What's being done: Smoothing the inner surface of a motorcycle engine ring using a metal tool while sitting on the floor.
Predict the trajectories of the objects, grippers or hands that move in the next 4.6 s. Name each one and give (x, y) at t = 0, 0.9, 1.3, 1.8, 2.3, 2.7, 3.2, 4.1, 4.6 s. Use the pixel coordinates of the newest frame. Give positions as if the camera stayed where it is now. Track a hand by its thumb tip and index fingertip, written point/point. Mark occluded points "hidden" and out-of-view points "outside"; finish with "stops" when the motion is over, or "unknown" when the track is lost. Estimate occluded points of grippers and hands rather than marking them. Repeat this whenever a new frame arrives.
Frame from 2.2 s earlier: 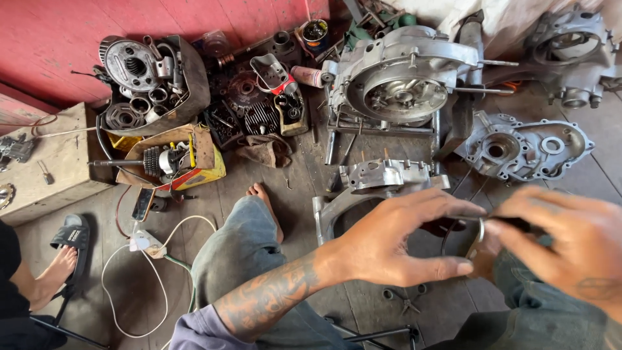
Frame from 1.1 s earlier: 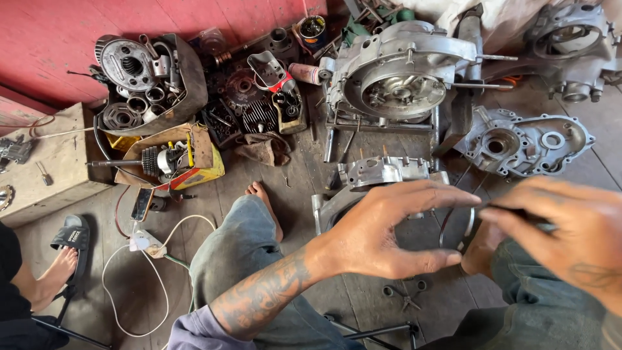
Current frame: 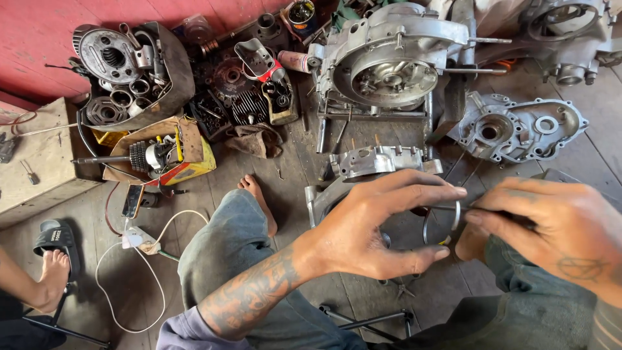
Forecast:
thin metal piston ring: (442, 220) (446, 215) (448, 212) (445, 205) (453, 213) (452, 219) (438, 208) (438, 214) (443, 221)
metal file with white handle: (501, 214) (466, 239) (482, 232) (463, 236) (464, 244) (480, 250) (472, 270) (468, 230) (482, 222)
left hand: (441, 254)/(462, 193) (443, 248)/(466, 200) (444, 247)/(467, 199) (441, 237)/(462, 187) (444, 242)/(472, 196) (442, 250)/(472, 208) (433, 237)/(459, 193) (435, 250)/(456, 192) (439, 256)/(461, 197)
right hand: (475, 218)/(474, 215) (452, 249)/(442, 234) (463, 241)/(463, 252) (456, 242)/(462, 244) (457, 245)/(445, 252) (471, 251)/(455, 258) (459, 270)/(469, 288) (454, 237)/(449, 233) (459, 223)/(455, 212)

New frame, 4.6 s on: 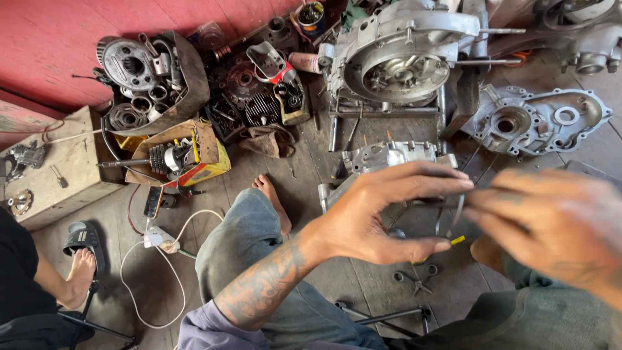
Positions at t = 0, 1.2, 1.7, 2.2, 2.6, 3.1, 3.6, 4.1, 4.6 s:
thin metal piston ring: (448, 212) (456, 203) (456, 206) (449, 195) (458, 210) (451, 199) (444, 215) (449, 223) (440, 218)
metal file with white handle: (491, 214) (539, 186) (535, 196) (545, 180) (537, 199) (535, 188) (516, 195) (522, 203) (545, 189)
left hand: (444, 247)/(465, 187) (454, 239)/(467, 181) (450, 241)/(462, 184) (445, 228)/(457, 173) (457, 244)/(468, 188) (446, 226)/(457, 182) (445, 229)/(457, 195) (451, 236)/(461, 205) (441, 225)/(452, 196)
right hand: (467, 215)/(463, 204) (481, 195)/(480, 196) (453, 202)/(475, 198) (497, 181)/(510, 168) (470, 192)/(485, 197) (492, 191)/(507, 178) (481, 188)/(496, 190) (474, 205)/(480, 197) (536, 202)/(534, 171)

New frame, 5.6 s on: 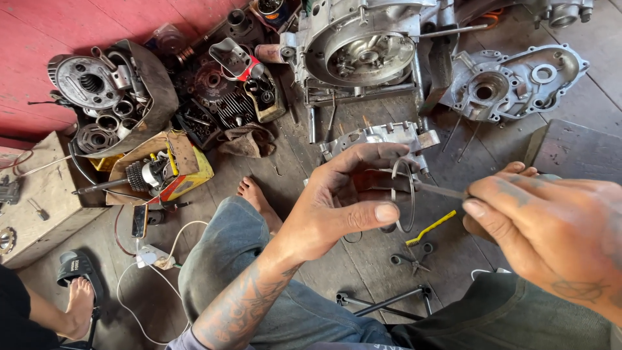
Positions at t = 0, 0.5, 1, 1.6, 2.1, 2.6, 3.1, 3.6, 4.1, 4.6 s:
thin metal piston ring: (403, 194) (420, 224) (421, 221) (418, 223) (422, 210) (426, 198) (430, 185) (445, 236) (424, 230) (438, 239)
metal file with white handle: (481, 200) (498, 224) (493, 194) (488, 192) (509, 137) (512, 161) (513, 188) (525, 195) (519, 191) (514, 222)
left hand: (393, 211)/(404, 154) (423, 260)/(426, 187) (418, 244)/(434, 204) (416, 248)/(432, 206) (388, 246)/(411, 200) (400, 229)/(411, 229) (400, 212)/(408, 213) (437, 229)/(450, 230) (412, 220)/(440, 214) (430, 234)/(460, 221)
right hand: (475, 201)/(475, 197) (440, 238)/(445, 230) (440, 223)/(438, 215) (435, 222)/(437, 217) (486, 140)/(490, 138) (497, 175)/(474, 173) (443, 205)/(452, 192) (460, 203)/(459, 192) (531, 187)/(508, 186) (466, 235)/(471, 221)

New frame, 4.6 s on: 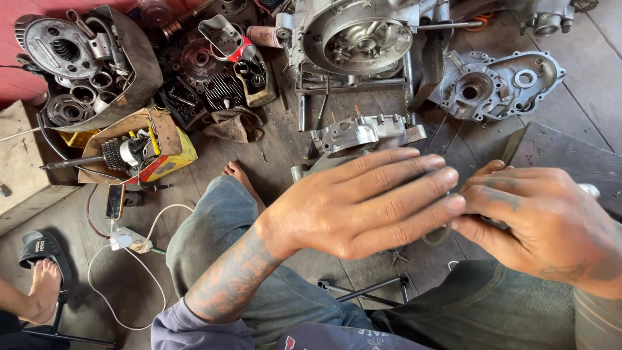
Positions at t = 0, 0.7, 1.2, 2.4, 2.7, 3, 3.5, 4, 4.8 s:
thin metal piston ring: (434, 219) (430, 218) (430, 218) (421, 229) (412, 233) (407, 223) (414, 239) (417, 240) (422, 241)
metal file with white handle: (501, 210) (484, 210) (498, 207) (503, 206) (492, 217) (509, 203) (513, 207) (510, 205) (511, 197)
left hand: (427, 214)/(457, 201) (424, 216)/(454, 199) (419, 219)/(453, 201) (413, 214)/(442, 199) (411, 220)/(433, 199) (405, 206)/(425, 194) (405, 225)/(434, 219) (408, 219)/(438, 210) (420, 226)/(445, 213)
right hand: (456, 222)/(460, 210) (453, 214)/(456, 200) (449, 218)/(460, 204) (444, 217)/(463, 207) (443, 235)/(458, 218) (487, 207)/(489, 195) (444, 201)/(458, 199) (444, 214)/(453, 208) (437, 213)/(455, 213)

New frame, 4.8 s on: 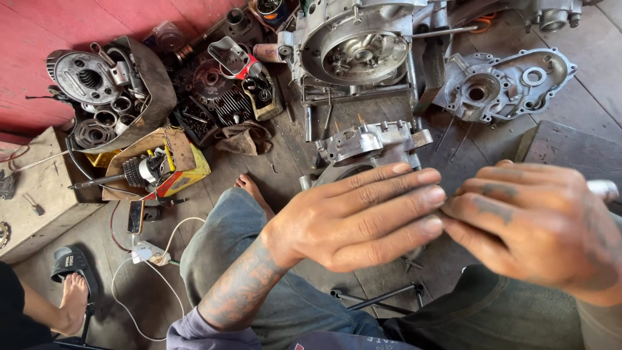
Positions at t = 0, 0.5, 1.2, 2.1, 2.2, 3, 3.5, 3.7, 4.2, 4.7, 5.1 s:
thin metal piston ring: (416, 247) (421, 247) (413, 249) (442, 226) (447, 229) (440, 244) stops
metal file with white handle: (510, 199) (512, 188) (499, 168) (475, 193) (469, 198) (486, 176) (474, 176) (469, 179) (488, 159) (490, 165) (498, 160)
left hand: (415, 232)/(437, 219) (413, 235)/(445, 223) (401, 236)/(431, 223) (430, 214)/(452, 202) (435, 227)/(459, 210) (426, 235)/(458, 220) (427, 231)/(458, 218) (424, 235)/(461, 219) (436, 235)/(458, 218) (417, 234)/(454, 215) (419, 233)/(454, 212)
right hand: (436, 217)/(455, 217) (438, 212)/(460, 212) (462, 172)/(483, 177) (444, 227)/(449, 221) (441, 234)/(445, 219) (442, 205)/(456, 205) (435, 197)/(440, 198) (439, 199)/(440, 202) (438, 190)/(458, 190) (441, 193)/(461, 205) (454, 190)/(471, 208)

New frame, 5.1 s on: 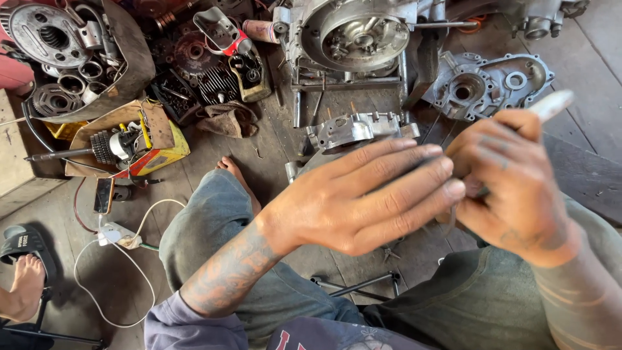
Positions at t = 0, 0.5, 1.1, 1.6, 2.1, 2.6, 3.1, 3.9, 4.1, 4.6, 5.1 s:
thin metal piston ring: (439, 214) (438, 210) (437, 209) (438, 212) (423, 222) (432, 206) (427, 257) (445, 254) (452, 227) (442, 211) (440, 191)
metal file with white handle: (491, 146) (494, 141) (503, 136) (498, 145) (527, 114) (483, 164) (492, 182) (494, 186) (495, 181) (499, 172) (493, 148)
left hand: (421, 207)/(456, 187) (425, 207)/(456, 187) (426, 200)/(455, 182) (422, 208)/(457, 189) (405, 206)/(436, 189) (431, 211)/(446, 218) (409, 308)/(413, 307) (440, 295)/(448, 310) (452, 253)/(464, 253) (431, 201)/(462, 191) (426, 225)/(448, 156)
right hand: (447, 174)/(462, 192) (427, 172)/(452, 177) (442, 176)/(457, 167) (450, 166)/(471, 188) (448, 123)/(477, 123) (475, 159)/(479, 159) (481, 185)/(473, 186) (480, 204)/(471, 191) (450, 212)/(462, 203) (456, 180)/(465, 201) (419, 178)/(447, 176)

